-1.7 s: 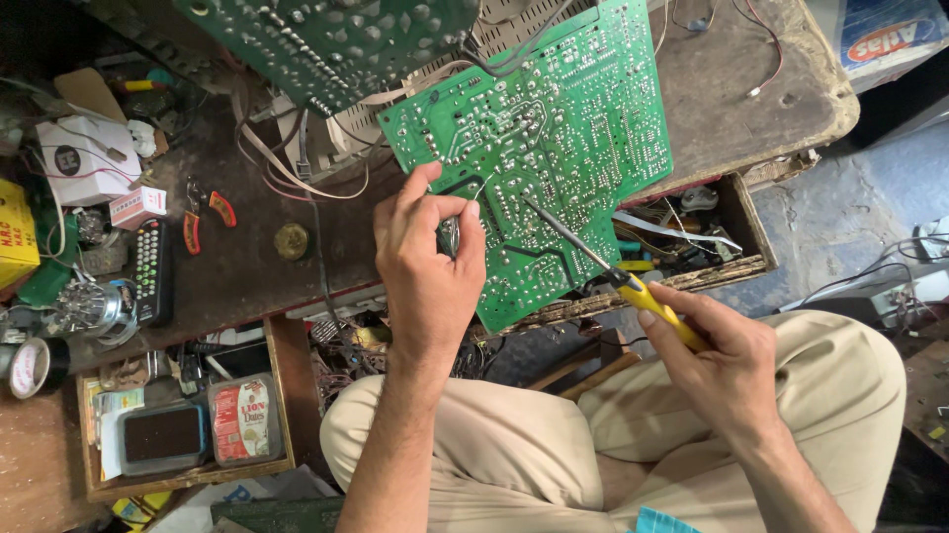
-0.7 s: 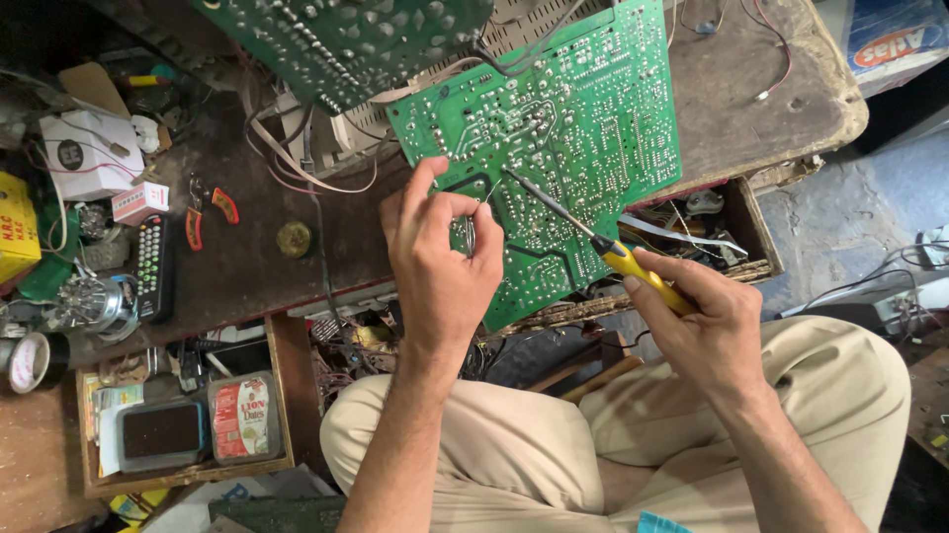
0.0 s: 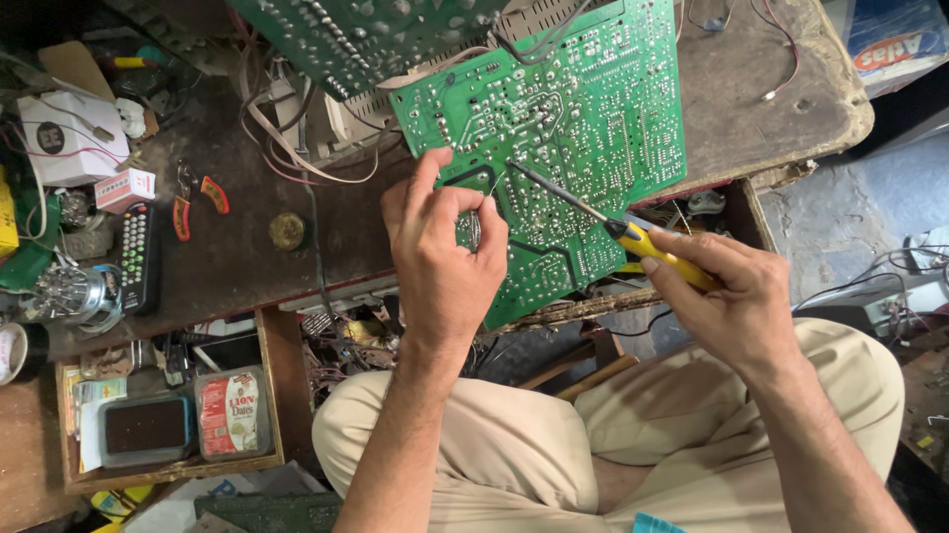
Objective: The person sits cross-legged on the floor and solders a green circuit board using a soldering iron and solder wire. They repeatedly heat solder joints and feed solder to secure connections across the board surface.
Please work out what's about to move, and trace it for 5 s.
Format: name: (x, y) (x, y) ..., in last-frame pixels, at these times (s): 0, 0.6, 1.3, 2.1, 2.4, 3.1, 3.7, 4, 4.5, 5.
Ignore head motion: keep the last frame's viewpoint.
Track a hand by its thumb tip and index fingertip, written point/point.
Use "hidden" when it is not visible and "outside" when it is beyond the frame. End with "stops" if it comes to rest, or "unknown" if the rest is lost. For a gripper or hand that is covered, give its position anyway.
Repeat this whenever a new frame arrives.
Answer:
yellow-handled soldering iron: (618, 231) (617, 227) (617, 226) (620, 228) (619, 230) (650, 233) (615, 251) (613, 252) (606, 255) (603, 252)
right hand: (653, 265)/(655, 229) (656, 258)/(654, 224) (655, 257)/(656, 223) (656, 261)/(658, 227) (655, 262)/(658, 229) (679, 268)/(687, 238) (646, 285)/(653, 252) (641, 288)/(648, 257) (634, 289)/(640, 258) (629, 287)/(635, 256)

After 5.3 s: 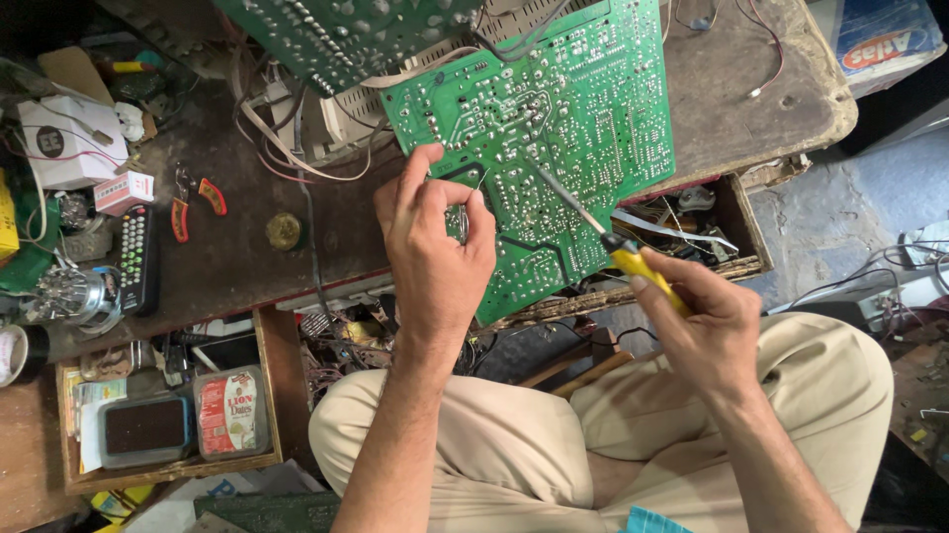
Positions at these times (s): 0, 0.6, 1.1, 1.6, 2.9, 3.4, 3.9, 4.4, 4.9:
yellow-handled soldering iron: (615, 244) (600, 252) (659, 218) (635, 301) (642, 233) (628, 227) stops
coil of solder wire: (457, 222) (459, 224) (455, 223) (460, 236) (473, 238) stops
left hand: (475, 197)/(463, 197) (476, 200)/(463, 200) (474, 199)/(462, 199) (481, 218)/(475, 219) (496, 219)/(487, 223) (502, 217)/(490, 221) stops
right hand: (639, 282)/(647, 252) (628, 287)/(634, 256) (687, 262)/(699, 233) (661, 340)/(670, 311) (673, 260)/(693, 234) (656, 254)/(674, 230) stops

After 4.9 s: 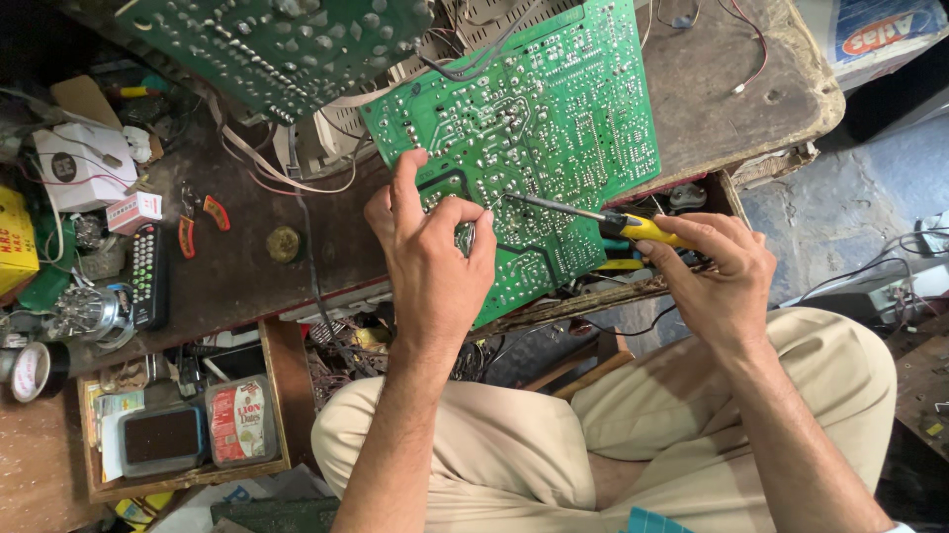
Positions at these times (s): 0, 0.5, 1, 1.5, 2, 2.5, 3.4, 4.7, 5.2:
yellow-handled soldering iron: (612, 222) (630, 221) (617, 221) (611, 221) (634, 226) (621, 289) (592, 272) (584, 275) (587, 280)
coil of solder wire: (464, 238) (460, 236) (463, 238) (462, 237) (455, 233) (453, 240) (458, 236) (457, 237) (443, 233)
left hand: (489, 220)/(476, 219) (483, 217)/(473, 221) (487, 222)/(475, 223) (486, 221)/(473, 221) (477, 217)/(469, 219) (470, 230)/(465, 233) (477, 221)/(469, 220) (476, 223)/(468, 221) (461, 214)/(453, 218)
right hand: (646, 245)/(661, 221) (664, 245)/(681, 223) (650, 244)/(664, 221) (645, 245)/(660, 221) (668, 248)/(686, 221) (652, 323)/(662, 290) (616, 306)/(627, 278) (609, 309)/(615, 283) (614, 310)/(625, 285)

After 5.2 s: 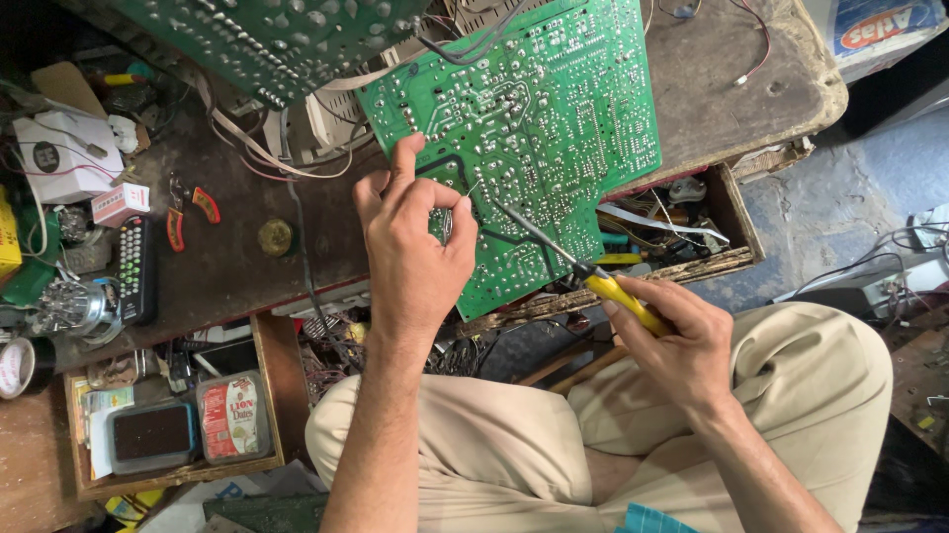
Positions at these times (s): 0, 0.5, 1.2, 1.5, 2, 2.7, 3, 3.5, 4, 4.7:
yellow-handled soldering iron: (586, 272) (586, 264) (655, 285) (615, 337) (630, 267) (641, 129) (623, 134) (619, 142) stops
right hand: (613, 303)/(624, 277) (610, 298)/(619, 271) (678, 320)/(691, 294) (649, 364)/(656, 337) (658, 303)/(673, 266) (688, 143)/(705, 115) (665, 144)/(677, 113) (658, 148)/(670, 123) (654, 154)/(663, 121) (661, 156)/(663, 128)

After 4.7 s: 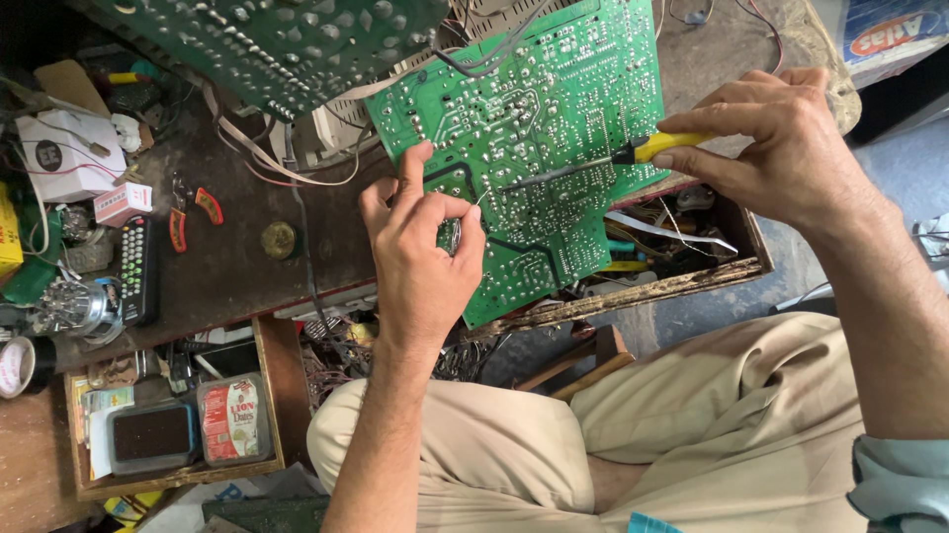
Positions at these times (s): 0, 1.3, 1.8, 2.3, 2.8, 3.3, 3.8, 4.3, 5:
yellow-handled soldering iron: (626, 154) (619, 142) (626, 139) (626, 159) (619, 211) (619, 208) (632, 207) (617, 213) (617, 213)
right hand: (670, 164)/(673, 136) (666, 152)/(666, 125) (666, 152)/(677, 123) (666, 173)/(673, 139) (651, 232)/(658, 200) (649, 230)/(657, 201) (658, 232)/(674, 207) (647, 235)/(659, 207) (644, 238)/(658, 208)

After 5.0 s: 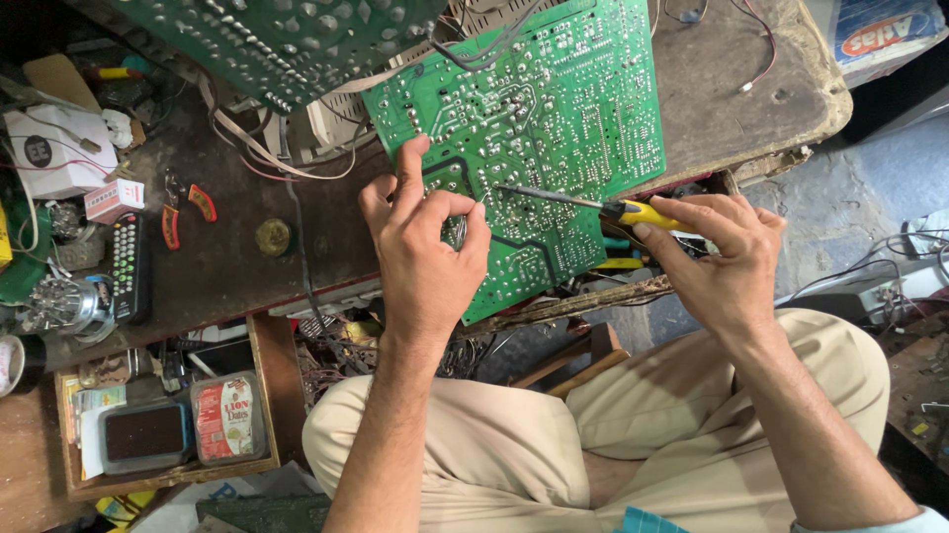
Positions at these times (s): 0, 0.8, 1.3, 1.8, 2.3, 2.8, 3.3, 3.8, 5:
yellow-handled soldering iron: (614, 210) (608, 212) (611, 210) (625, 199) (619, 198) (641, 185) (638, 256) (611, 247) (597, 260)
left hand: (476, 213)/(466, 217) (477, 209)/(468, 210) (475, 208)/(464, 212) (466, 207)/(459, 217) (470, 209)/(461, 216) (470, 209)/(462, 216) (494, 206)/(484, 204) stops
right hand: (641, 235)/(656, 206) (636, 234)/(650, 206) (641, 233)/(655, 205) (661, 223)/(675, 198) (653, 220)/(663, 191) (673, 207)/(690, 182) (667, 291)/(680, 259) (640, 283)/(647, 251) (621, 291)/(626, 263)

